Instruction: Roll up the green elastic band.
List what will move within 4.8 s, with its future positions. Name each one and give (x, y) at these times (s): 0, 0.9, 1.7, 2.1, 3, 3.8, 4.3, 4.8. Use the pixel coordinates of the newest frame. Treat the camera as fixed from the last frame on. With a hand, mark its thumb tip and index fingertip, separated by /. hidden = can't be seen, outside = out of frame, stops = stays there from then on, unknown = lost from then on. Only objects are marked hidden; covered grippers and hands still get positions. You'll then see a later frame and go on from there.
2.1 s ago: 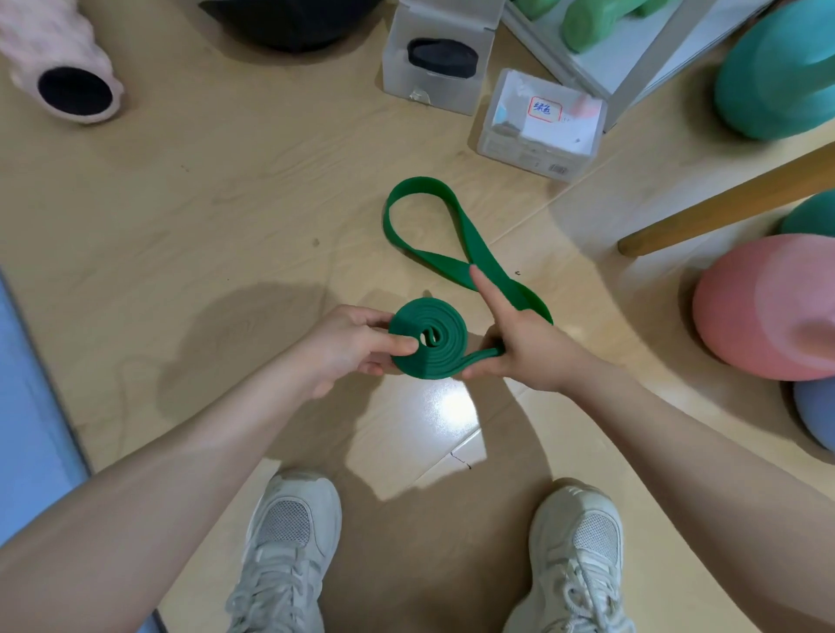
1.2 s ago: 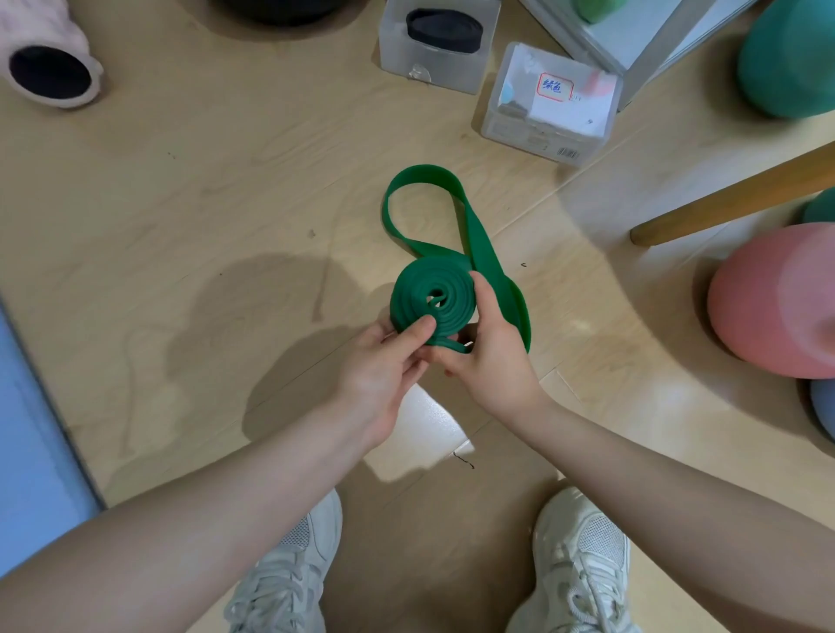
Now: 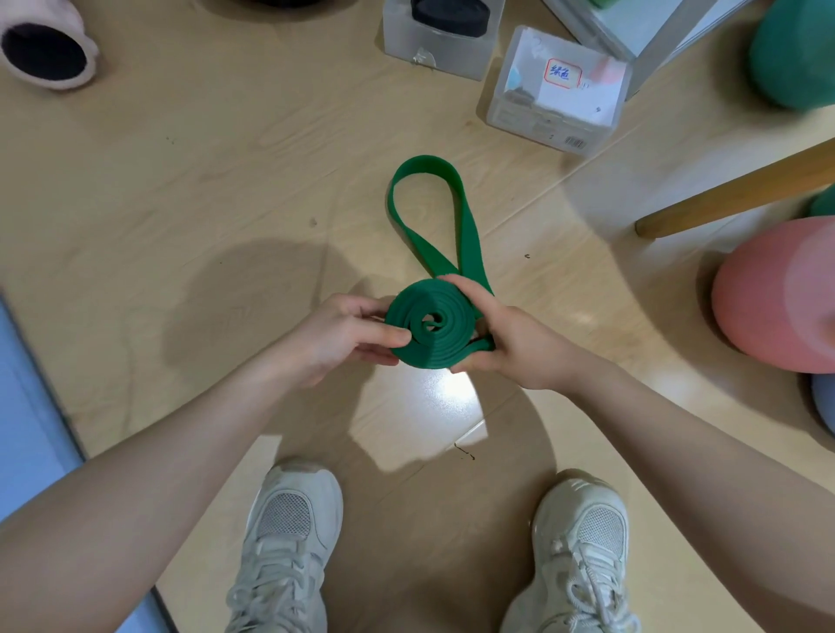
green elastic band: (432, 322) (424, 298) (456, 256) (458, 280) (363, 281) (324, 279) (361, 281) (344, 288)
left hand: (413, 341)/(423, 316) (423, 303)/(405, 281) (452, 256)/(458, 235) (462, 266)/(467, 252) (355, 296)/(352, 287) (312, 287)/(303, 265) (354, 294)/(350, 279) (337, 302)/(337, 291)
right hand: (446, 365)/(434, 271) (439, 366)/(444, 300) (476, 303)/(490, 188) (465, 331)/(479, 227) (439, 270)/(447, 241) (420, 212)/(416, 207) (478, 270)/(481, 242) (380, 346)/(387, 344)

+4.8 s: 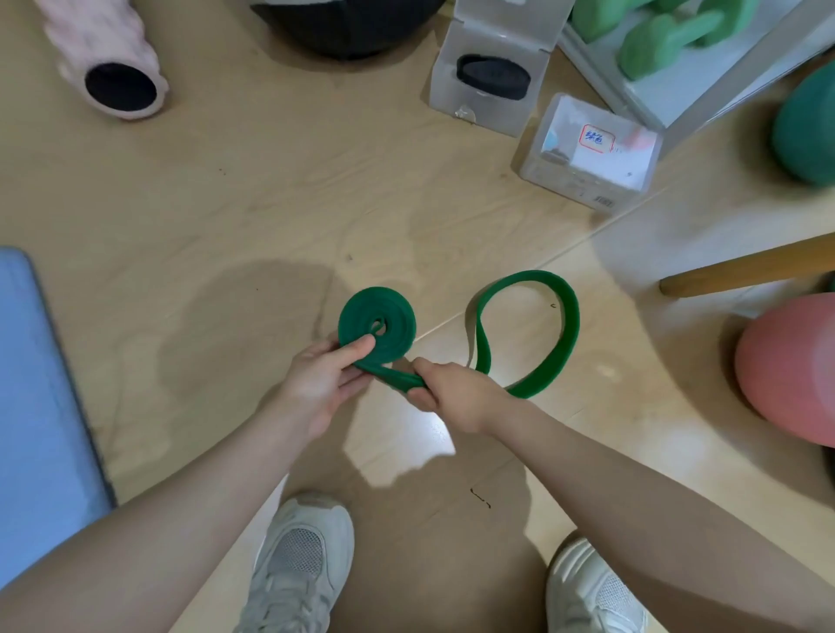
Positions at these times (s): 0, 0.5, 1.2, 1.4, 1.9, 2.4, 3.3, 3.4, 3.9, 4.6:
green elastic band: (378, 328) (428, 371) (439, 301) (427, 304) (412, 313) (436, 379) (389, 328) (383, 328) (379, 313) (381, 303)
left hand: (372, 341)/(371, 330) (416, 378)/(417, 373) (432, 329)/(427, 320) (420, 332)/(413, 320) (395, 329)/(392, 318) (412, 378)/(426, 364) (382, 352)/(373, 339) (376, 352)/(370, 340) (379, 334)/(375, 325) (379, 329)/(376, 322)
right hand: (408, 387)/(415, 385) (450, 414)/(438, 305) (415, 349)/(471, 280) (406, 356)/(472, 282) (466, 355)/(469, 354) (463, 426)/(444, 314) (486, 339)/(501, 313) (506, 345)/(525, 318) (556, 338)/(548, 328) (393, 377)/(412, 345)

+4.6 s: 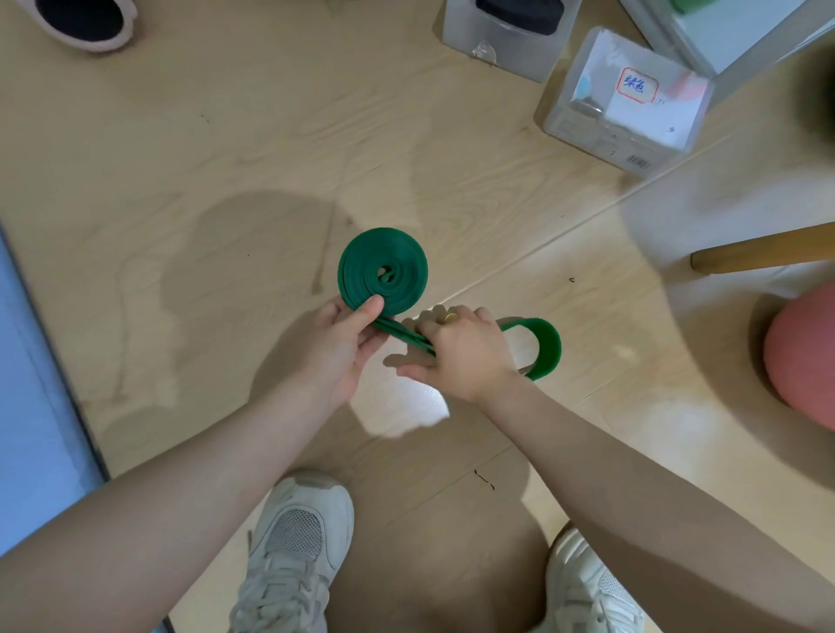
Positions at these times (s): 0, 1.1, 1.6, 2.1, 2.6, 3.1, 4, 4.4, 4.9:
green elastic band: (384, 274) (435, 336) (437, 281) (442, 298) (440, 259) (419, 275) (440, 316) (440, 370) (486, 185)
left hand: (381, 303)/(378, 296) (406, 356)/(412, 339) (429, 312)/(435, 312) (420, 321)/(422, 316) (419, 294)/(404, 283) (402, 304)/(381, 286) (414, 343)/(422, 301) (416, 358)/(438, 341) (487, 259)/(452, 110)
right hand: (396, 357)/(417, 321) (449, 401)/(452, 288) (410, 340)/(488, 257) (465, 351)/(520, 224) (409, 332)/(481, 245) (452, 362)/(463, 331) (483, 370)/(492, 274) (466, 444)/(447, 311) (474, 283)/(491, 177)

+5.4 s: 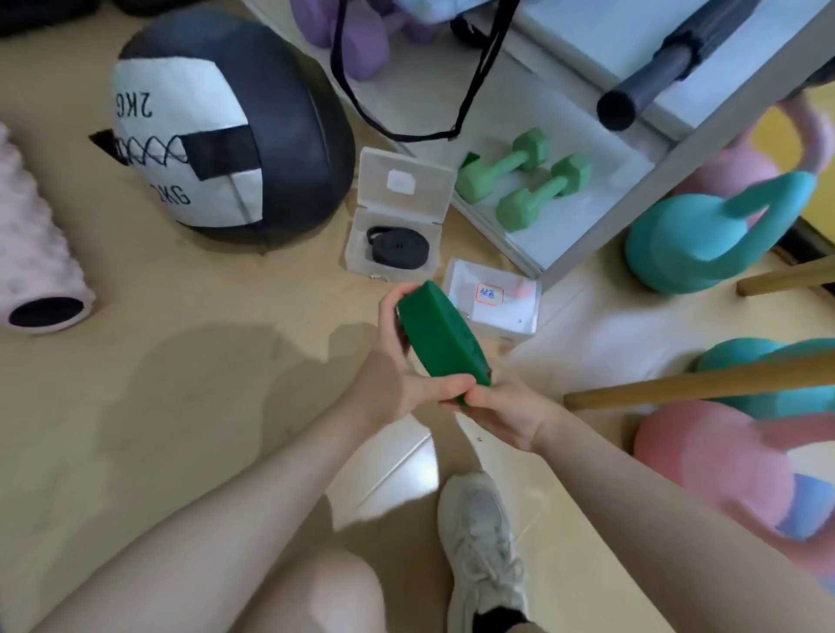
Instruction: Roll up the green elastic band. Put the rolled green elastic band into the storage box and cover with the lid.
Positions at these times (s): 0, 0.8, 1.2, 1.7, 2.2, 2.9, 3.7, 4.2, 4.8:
green elastic band: (444, 339) (433, 332) (434, 340) (417, 332) (437, 350) (425, 384) (430, 389) (433, 387) (448, 368)
clear storage box with white lid insert: (492, 303) (487, 296) (470, 318) (456, 336) (437, 357) (437, 357) (437, 357) (437, 357) (454, 340)
left hand: (470, 385)/(427, 291) (449, 360)/(412, 296) (447, 373)/(416, 311) (427, 372)/(409, 294) (452, 376)/(422, 314) (418, 383)/(414, 347) (393, 433)/(402, 375) (405, 389)/(411, 349) (414, 302)/(437, 309)
right hand: (453, 404)/(427, 342) (506, 330)/(491, 302) (474, 342)/(476, 328) (498, 273)/(491, 264) (447, 366)/(459, 340) (442, 375)/(435, 361) (446, 377)/(466, 365) (464, 381)/(471, 368) (508, 307)/(496, 303)

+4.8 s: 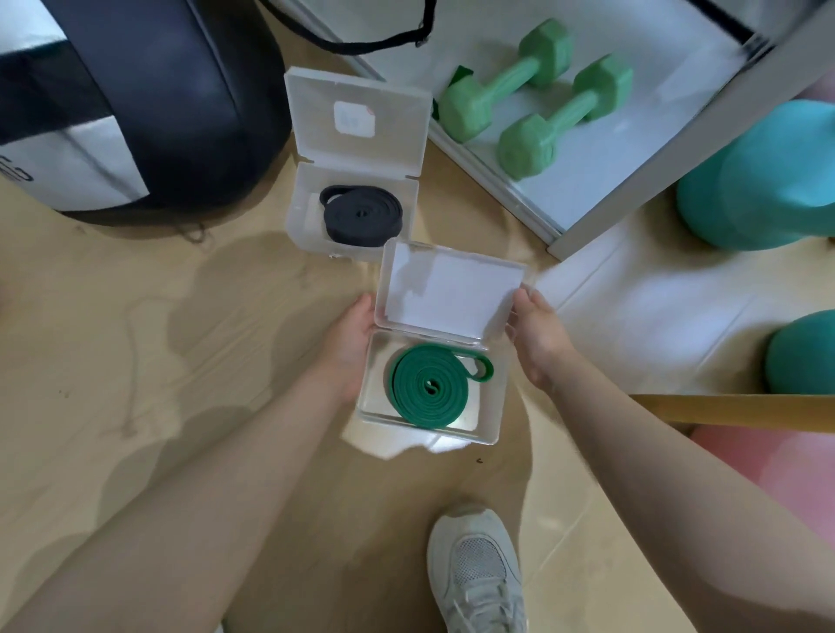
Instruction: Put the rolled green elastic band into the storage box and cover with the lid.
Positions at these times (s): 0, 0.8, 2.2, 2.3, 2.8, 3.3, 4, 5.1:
clear storage box with white lid insert: (440, 343) (462, 351) (474, 299) stops
frosted storage box with black band: (356, 170) (356, 170) (357, 174) (356, 183) (331, 307) (337, 308) (338, 306) (340, 301)
left hand: (380, 298)/(412, 305) (402, 359)/(396, 348) (302, 232)/(296, 216) (298, 246)/(298, 226) (252, 301)/(271, 296) (323, 381)/(318, 304) (329, 339)/(324, 296) (326, 340)/(318, 295)
right hand: (513, 292)/(497, 286) (484, 378)/(476, 391) (409, 160)/(425, 133) (413, 154)/(420, 138) (390, 300)/(396, 268) (358, 364)/(361, 275) (372, 359)/(375, 292) (376, 358)/(355, 280)

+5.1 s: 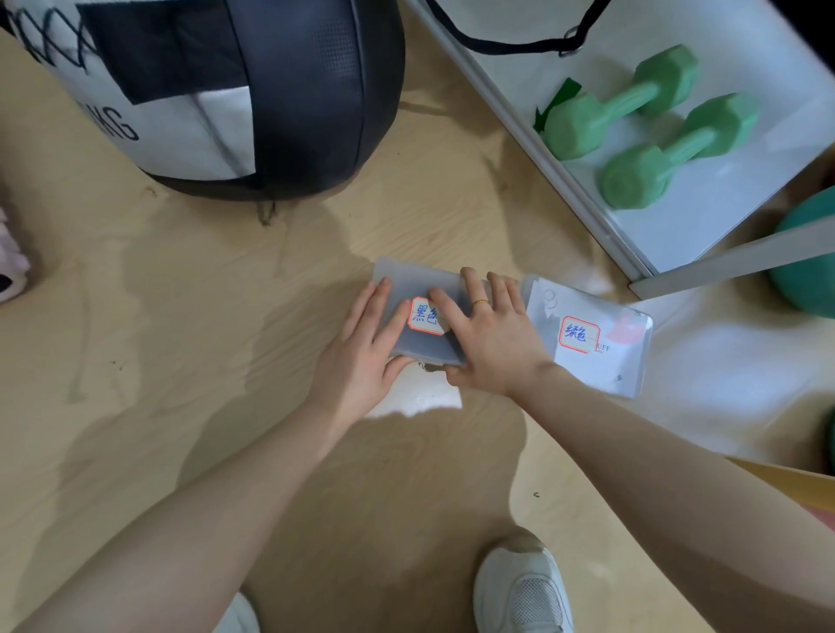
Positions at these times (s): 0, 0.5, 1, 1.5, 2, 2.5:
clear storage box with white lid insert: (586, 337) (586, 337) (586, 337) (586, 337) (585, 338) (624, 303)
frosted storage box with black band: (434, 315) (437, 316) (439, 313) (442, 307) (454, 291) (534, 206)
left hand: (410, 351)/(406, 302) (407, 352)/(414, 309) (406, 350)/(416, 307) (420, 336)/(388, 270) (446, 301)/(413, 292) (528, 212)/(493, 185)
right hand: (453, 376)/(445, 291) (448, 345)/(447, 313) (475, 339)/(446, 317) (447, 352)/(452, 313) (618, 369)/(620, 376) (637, 348)/(635, 351)

